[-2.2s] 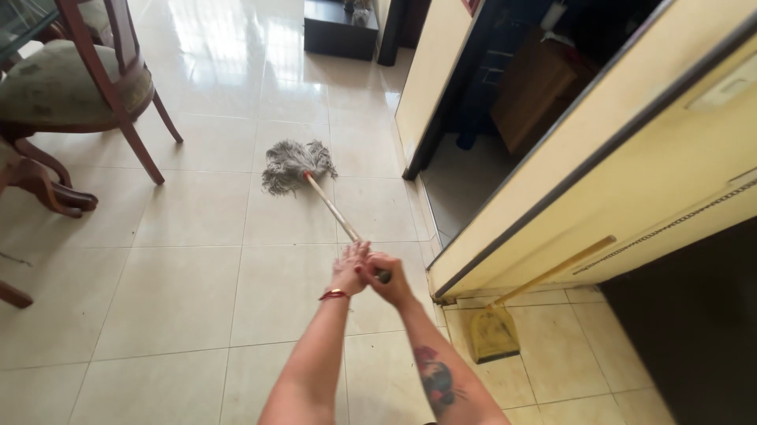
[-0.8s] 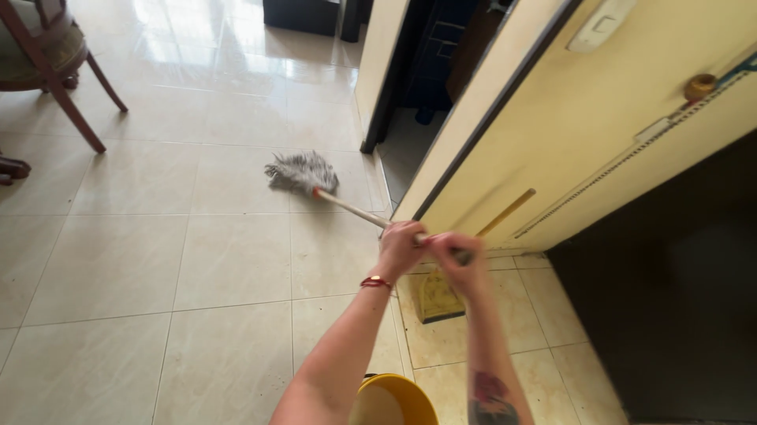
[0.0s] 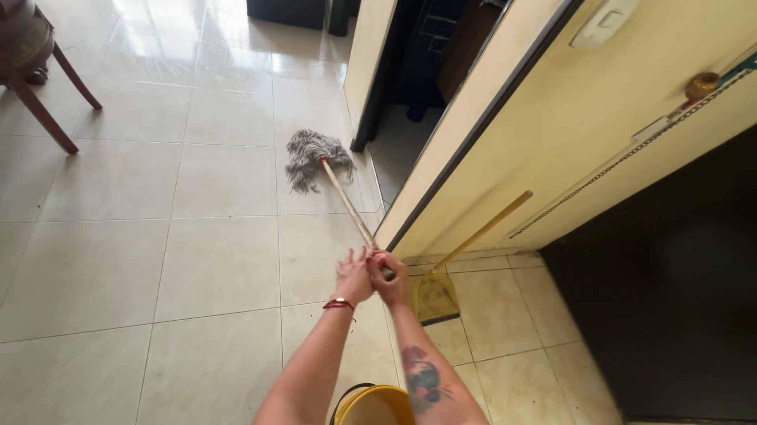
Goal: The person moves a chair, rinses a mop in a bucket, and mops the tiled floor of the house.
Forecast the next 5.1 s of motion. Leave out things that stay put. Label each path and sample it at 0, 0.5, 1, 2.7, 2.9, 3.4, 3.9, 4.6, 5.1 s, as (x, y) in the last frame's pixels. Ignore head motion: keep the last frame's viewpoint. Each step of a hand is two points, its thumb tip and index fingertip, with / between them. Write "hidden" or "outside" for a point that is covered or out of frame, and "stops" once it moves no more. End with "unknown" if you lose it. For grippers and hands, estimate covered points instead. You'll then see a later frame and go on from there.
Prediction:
grey string mop with wooden handle: (331, 175) (363, 250) (355, 168) (452, 73) (350, 173) (265, 285) (178, 259) (176, 264) (147, 237)
left hand: (379, 274)/(372, 241) (485, 277)/(471, 283) (399, 259)/(398, 236) (446, 169)/(448, 165) (388, 209)/(388, 202) (359, 273)/(351, 275) (282, 273)/(268, 284) (283, 271)/(272, 279) (238, 237)/(236, 234)
right hand: (370, 256)/(371, 260) (508, 271)/(502, 294) (395, 246)/(397, 254) (442, 182)/(448, 203) (379, 236)/(386, 258) (365, 273)/(372, 287) (235, 333)/(242, 339) (245, 296)/(250, 305) (179, 245)/(199, 258)

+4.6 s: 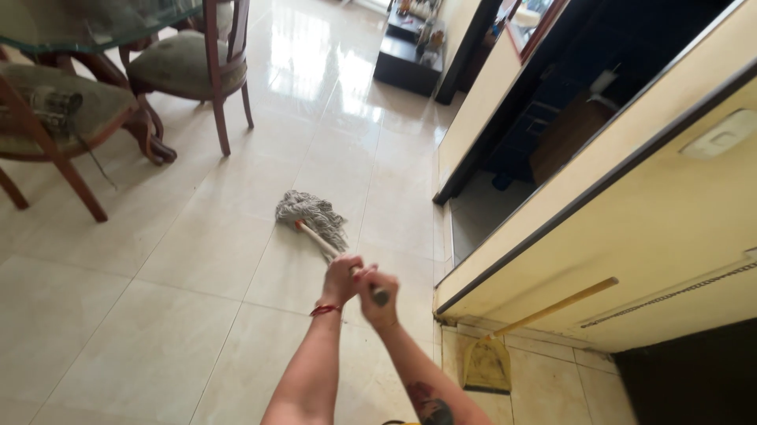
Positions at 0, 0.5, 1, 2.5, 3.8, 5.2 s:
grey string mop with wooden handle: (310, 233) (291, 206) (283, 163) (302, 10) outside outside
left hand: (374, 266)/(363, 270) (346, 228)/(343, 226) (319, 189)/(316, 188) (322, 51)/(324, 47) outside outside
right hand: (366, 271)/(367, 280) (326, 218)/(333, 232) (296, 171)/(305, 184) (314, 5)/(318, 12) outside outside

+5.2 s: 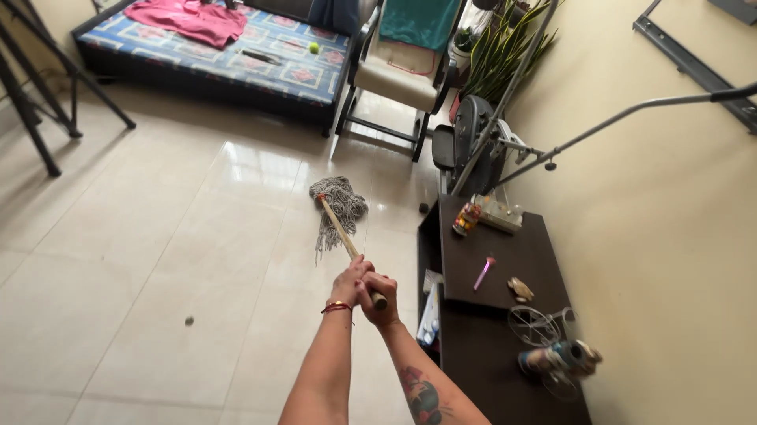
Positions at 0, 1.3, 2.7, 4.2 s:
grey string mop with wooden handle: (329, 211) (386, 239) (447, 284) (442, 180)
left hand: (365, 275)/(370, 269) (458, 274)/(453, 269) (535, 349)/(518, 350) (465, 256)/(468, 250)
right hand: (358, 279)/(362, 289) (459, 270)/(458, 275) (551, 348)/(549, 361) (462, 243)/(466, 254)

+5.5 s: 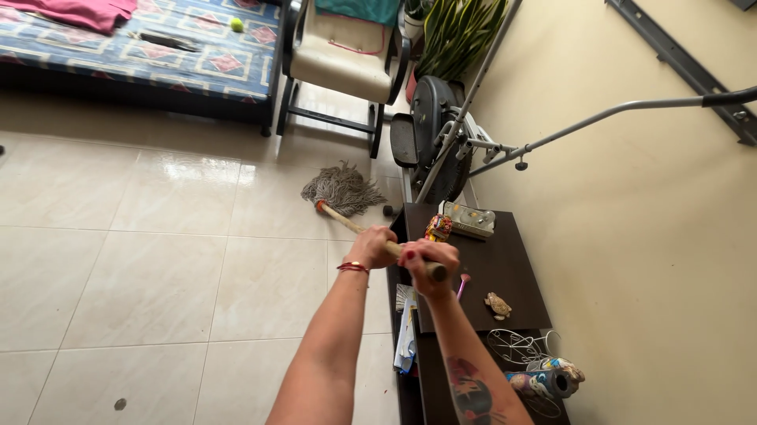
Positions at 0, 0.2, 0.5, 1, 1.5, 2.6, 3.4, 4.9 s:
grey string mop with wooden handle: (334, 214) (323, 233) (305, 284) (290, 316) (226, 231) (204, 93) (190, 72) (85, 72)
left hand: (400, 253)/(397, 247) (392, 262)/(387, 257) (400, 290)/(395, 287) (409, 284)/(395, 301) (342, 261)/(336, 261) (291, 127)/(290, 127) (290, 82)/(287, 86) (182, 56)/(181, 74)
right hand: (410, 249)/(407, 261) (396, 263)/(394, 273) (423, 307)/(418, 316) (466, 315)/(456, 335) (323, 268)/(330, 281) (284, 112)/(284, 119) (287, 38)/(285, 47) (153, 17)/(158, 34)

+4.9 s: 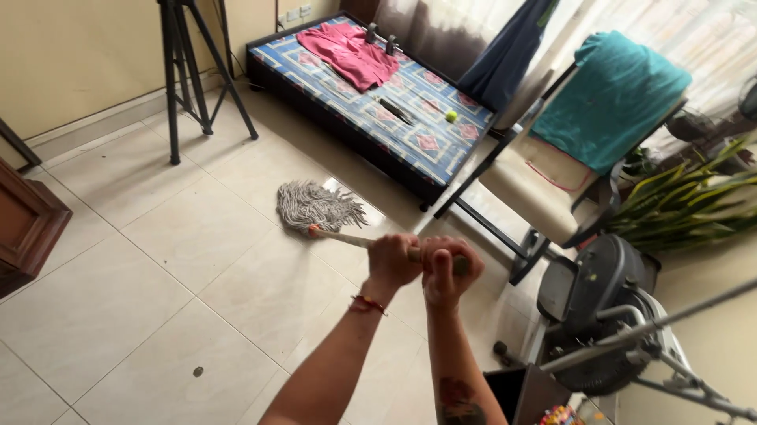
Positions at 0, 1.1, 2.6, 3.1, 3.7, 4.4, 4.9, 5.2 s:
grey string mop with wooden handle: (330, 235) (300, 213) (227, 182) (222, 195) (238, 188) (235, 311) (231, 288) (228, 357)
left hand: (432, 242)/(416, 253) (399, 240)/(387, 247) (304, 220)/(296, 223) (331, 205)/(320, 222) (315, 258)/(310, 233) (375, 340)/(356, 350) (315, 338)/(297, 340) (349, 352)/(337, 349)
right hand: (445, 247)/(433, 255) (405, 235)/(396, 244) (287, 216)/(286, 227) (323, 210)/(317, 228) (304, 246)/(304, 253) (385, 378)/(372, 395) (269, 380)/(274, 393) (322, 381)/(319, 393)

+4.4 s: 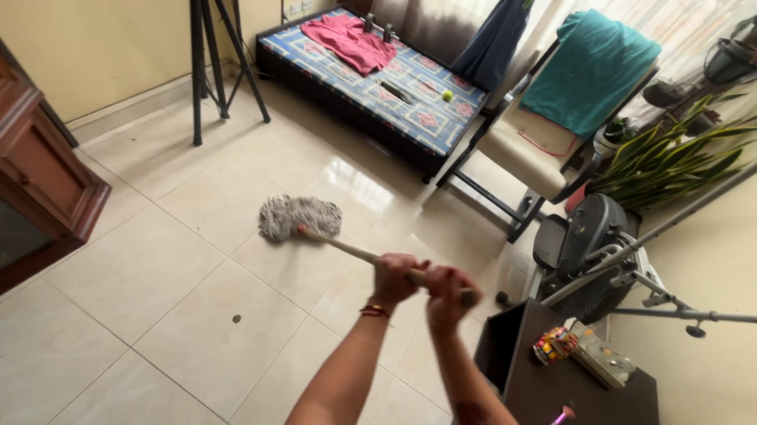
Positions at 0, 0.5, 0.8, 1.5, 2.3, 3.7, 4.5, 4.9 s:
grey string mop with wooden handle: (317, 236) (304, 225) (317, 270) (291, 298) (147, 193) (122, 46) (65, 61) (59, 69)
left hand: (427, 259)/(411, 270) (369, 272)/(352, 276) (405, 273)/(393, 273) (454, 288)/(442, 295) (286, 216)/(277, 222) (226, 43)/(222, 54) (176, 94)/(167, 107) (192, 64)/(189, 86)
right hand: (449, 270)/(438, 287) (349, 289)/(353, 299) (407, 267)/(401, 281) (507, 274)/(492, 292) (265, 209)/(260, 218) (217, 10)/(222, 27) (143, 95)/(140, 92) (173, 40)/(178, 58)

